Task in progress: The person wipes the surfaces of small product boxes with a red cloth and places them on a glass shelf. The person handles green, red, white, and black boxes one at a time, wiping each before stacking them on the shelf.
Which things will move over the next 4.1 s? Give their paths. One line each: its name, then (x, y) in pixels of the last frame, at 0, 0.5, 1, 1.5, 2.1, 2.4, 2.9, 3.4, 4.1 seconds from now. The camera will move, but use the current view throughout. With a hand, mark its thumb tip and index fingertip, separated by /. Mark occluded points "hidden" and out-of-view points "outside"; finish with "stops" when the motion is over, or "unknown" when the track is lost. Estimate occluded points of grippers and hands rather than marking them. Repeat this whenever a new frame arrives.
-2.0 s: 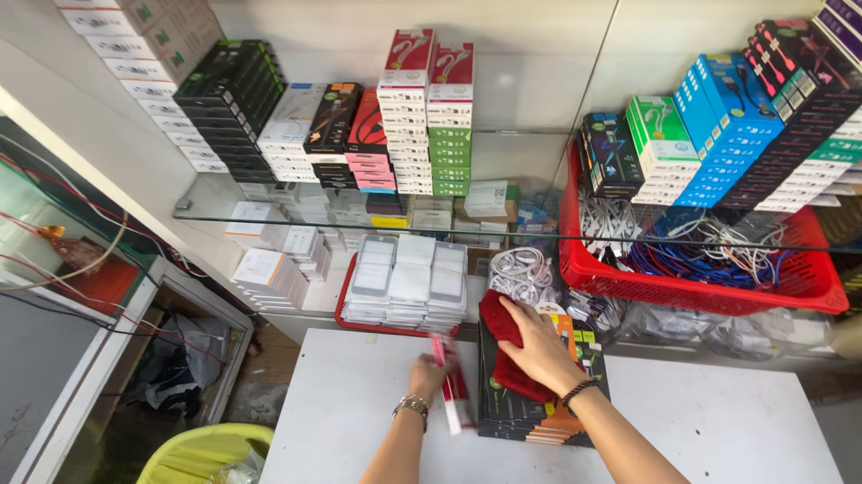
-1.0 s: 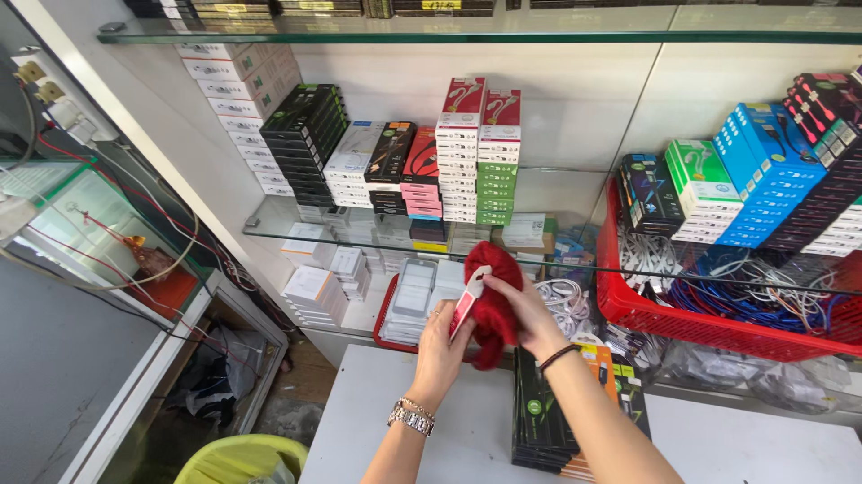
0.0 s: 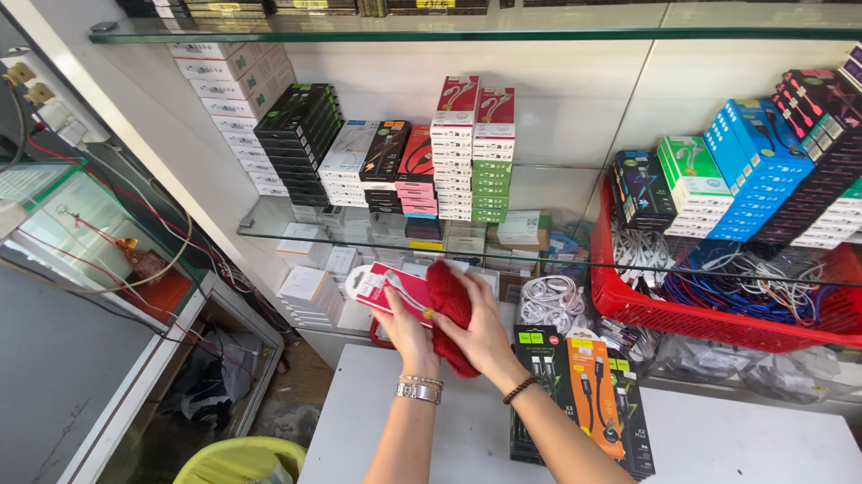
red cloth: (451, 309) (468, 418) (470, 387) (470, 387) (473, 409) (455, 364) (581, 356) (560, 291) (542, 290)
red and white cable box: (397, 293) (423, 315) (531, 129) (504, 106) stops
black and green cable box: (541, 380) (541, 380) (541, 380) (541, 380) (541, 380) (541, 380) (552, 369) (576, 382) (553, 344)
left hand: (382, 290)/(374, 283) (408, 286)/(399, 281) (470, 163)/(470, 115) (467, 184)/(477, 133) (451, 339)/(453, 338) (402, 346)/(403, 340) (523, 355)/(516, 337) (521, 337)/(523, 329) (524, 322)/(520, 306)
right hand: (442, 311)/(462, 272) (461, 340)/(461, 334) (537, 163)/(554, 143) (501, 164)/(513, 120) (452, 449)/(450, 397) (459, 394)/(450, 350) (577, 367)/(584, 310) (554, 290)/(562, 260) (548, 281)/(553, 263)

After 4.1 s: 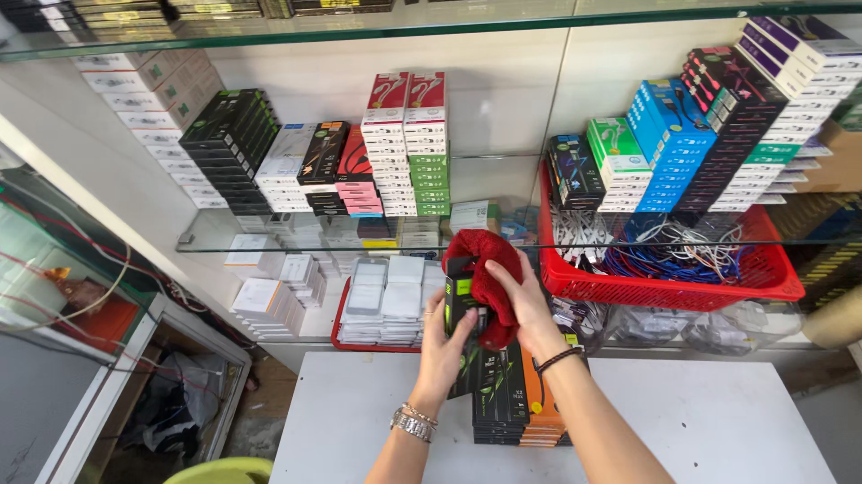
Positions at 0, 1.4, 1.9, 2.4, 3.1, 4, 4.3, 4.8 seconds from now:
red cloth: (488, 276) (521, 385) (521, 385) (521, 385) (518, 339) (504, 259) (506, 270) (499, 294)
black and green cable box: (463, 323) (458, 294) (475, 198) (467, 178) stops
black and green cable box: (498, 387) (498, 387) (498, 387) (498, 387) (474, 346) (479, 278) (485, 294) (425, 285)
left hand: (473, 309)/(469, 294) (443, 271)/(430, 270) (462, 257)/(458, 236) (455, 277)/(454, 286) (451, 320)/(450, 317) (480, 293)/(467, 285) (487, 293)/(475, 287) (390, 260)/(396, 258)
right hand: (493, 267)/(499, 248) (498, 329)/(495, 301) (479, 237)/(489, 207) (467, 243)/(477, 207) (514, 335)/(528, 291) (490, 250)/(497, 233) (501, 242)/(499, 233) (488, 286)/(499, 251)

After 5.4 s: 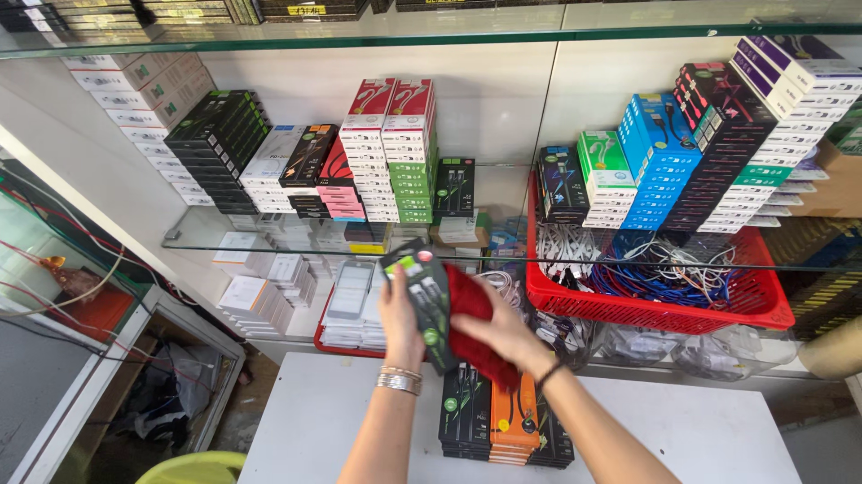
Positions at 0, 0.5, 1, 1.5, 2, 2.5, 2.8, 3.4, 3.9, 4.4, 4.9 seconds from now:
red cloth: (477, 327) (511, 382) (511, 382) (511, 382) (510, 363) (492, 289) (478, 283) (481, 287) (454, 289) (517, 386) (517, 365)
black and green cable box: (426, 304) (458, 288) (459, 185) (456, 181) (456, 181) (456, 181) (456, 181) (456, 181) (456, 181) (456, 181) hidden
black and green cable box: (466, 402) (466, 402) (466, 402) (466, 402) (458, 386) (456, 349) (460, 308) (452, 306) (423, 261) (444, 312) (462, 185)
left hand: (398, 268)/(409, 264) (440, 246)/(430, 239) (452, 252)/(450, 231) (436, 295)/(438, 304) (448, 358)/(446, 349) (457, 320)/(460, 315) (470, 318)/(458, 295) (452, 287)/(451, 277) (426, 276)/(446, 265) (435, 290)/(426, 285) (453, 246)/(451, 220)
right hand: (454, 319)/(460, 282) (481, 335)/(486, 292) (467, 226)/(481, 204) (469, 322)/(473, 294) (501, 365)/(505, 320) (487, 283)/(496, 261) (479, 271)/(487, 248) (472, 280)/(478, 257) (442, 305)/(455, 261) (495, 366)/(493, 338) (483, 219)/(488, 209)

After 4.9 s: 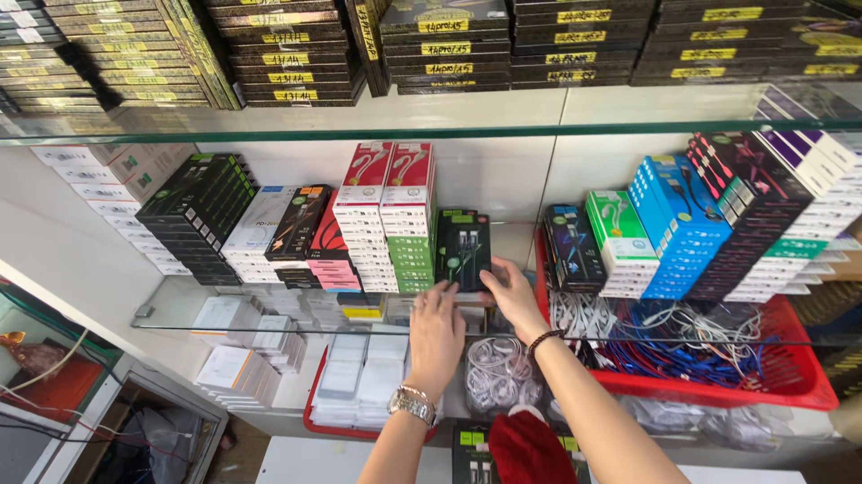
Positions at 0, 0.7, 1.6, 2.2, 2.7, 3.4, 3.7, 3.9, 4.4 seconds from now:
red cloth: (531, 450) outside (482, 411) (496, 361) (472, 396) (509, 409) (502, 418) (531, 456) (535, 479)
black and green cable box: (474, 456) (474, 456) outside (457, 435) (429, 406) (428, 399) (438, 376) (411, 368) (499, 333)
left hand: (455, 310)/(452, 283) (439, 366)/(436, 364) (463, 402)/(467, 400) (465, 414)/(453, 405) (433, 362)/(422, 344) (390, 358)/(412, 348) (406, 331)/(407, 324) (377, 331)/(386, 332) (460, 310)/(437, 288)
right hand: (485, 277)/(489, 263) (490, 469)/(500, 390) (478, 389)/(485, 349) (485, 346)/(496, 317) (461, 384)/(466, 350) (501, 390)/(500, 351) (474, 403)/(474, 353) (498, 461)/(499, 406) (517, 360)/(525, 321)

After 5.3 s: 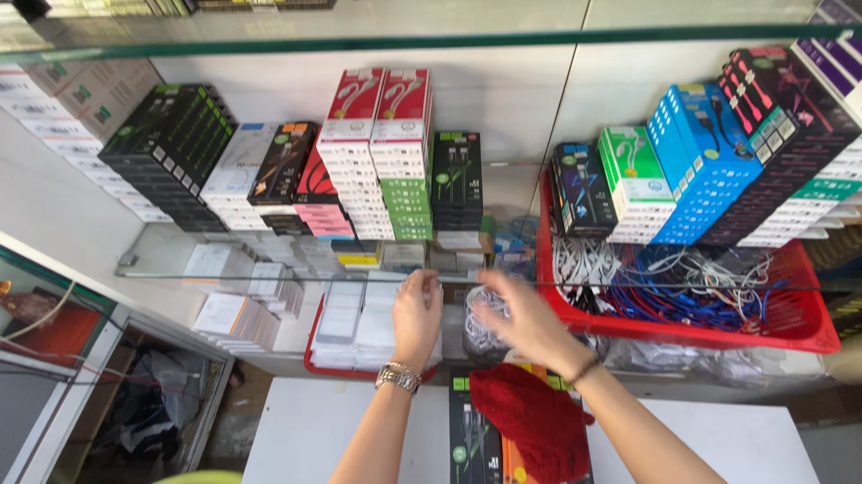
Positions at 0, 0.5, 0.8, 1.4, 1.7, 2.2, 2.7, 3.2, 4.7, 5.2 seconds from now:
red cloth: (532, 419) (541, 380) (466, 417) (474, 345) (497, 322) (458, 348) (516, 359) (534, 422) (526, 412) (463, 403)
black and green cable box: (473, 430) (462, 417) (462, 360) (456, 359) (464, 359) (408, 314) (473, 343) (444, 321) (451, 151) (451, 151)
black and green cable box: hidden hidden hidden (474, 454) (474, 454) (474, 454) (474, 454) (474, 454) (473, 435) (456, 346)
left hand: (435, 285)/(433, 279) (453, 369)/(443, 353) (416, 325)/(456, 324) (464, 349)/(457, 320) (469, 321)/(442, 285) (394, 303)/(417, 282) (436, 289)/(431, 284) (414, 280)/(423, 280) (476, 392)/(452, 389) (415, 315)/(448, 313)
right hand: (479, 314)/(484, 273) (525, 364)/(541, 323) (438, 400)/(440, 351) (460, 303)/(461, 276) (506, 285)/(478, 279) (440, 331)/(452, 288) (499, 300)/(471, 318) (506, 399)/(509, 356) (514, 415)/(511, 362) (439, 398)/(438, 346)

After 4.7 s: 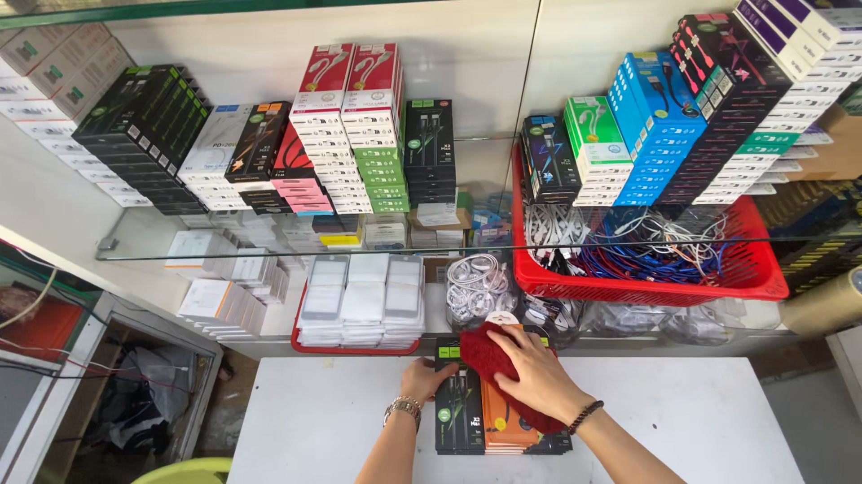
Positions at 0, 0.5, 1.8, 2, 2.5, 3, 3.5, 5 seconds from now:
red cloth: (505, 372) (441, 359) (475, 350) (436, 320) (472, 294) (502, 364) (510, 356) (463, 355)
black and green cable box: (458, 401) (432, 303) (366, 308) (379, 294) (437, 319) (425, 304) (442, 155) (420, 120)
black and green cable box: hidden hidden (457, 414) (457, 414) (457, 414) (457, 414) (457, 414) (421, 345)
left hand: (461, 364)/(438, 364) (396, 288)/(429, 287) (324, 273)/(328, 269) (366, 281)/(374, 272) (398, 269)/(392, 259) (399, 255)/(389, 254) (412, 196)/(396, 161) (406, 311)/(414, 302)
right hand: (496, 379)/(491, 330) (422, 363)/(419, 314) (454, 336)/(453, 308) (426, 306)/(438, 265) (453, 279)/(435, 298) (485, 346)/(500, 313) (462, 182)/(468, 162) (456, 347)/(459, 301)

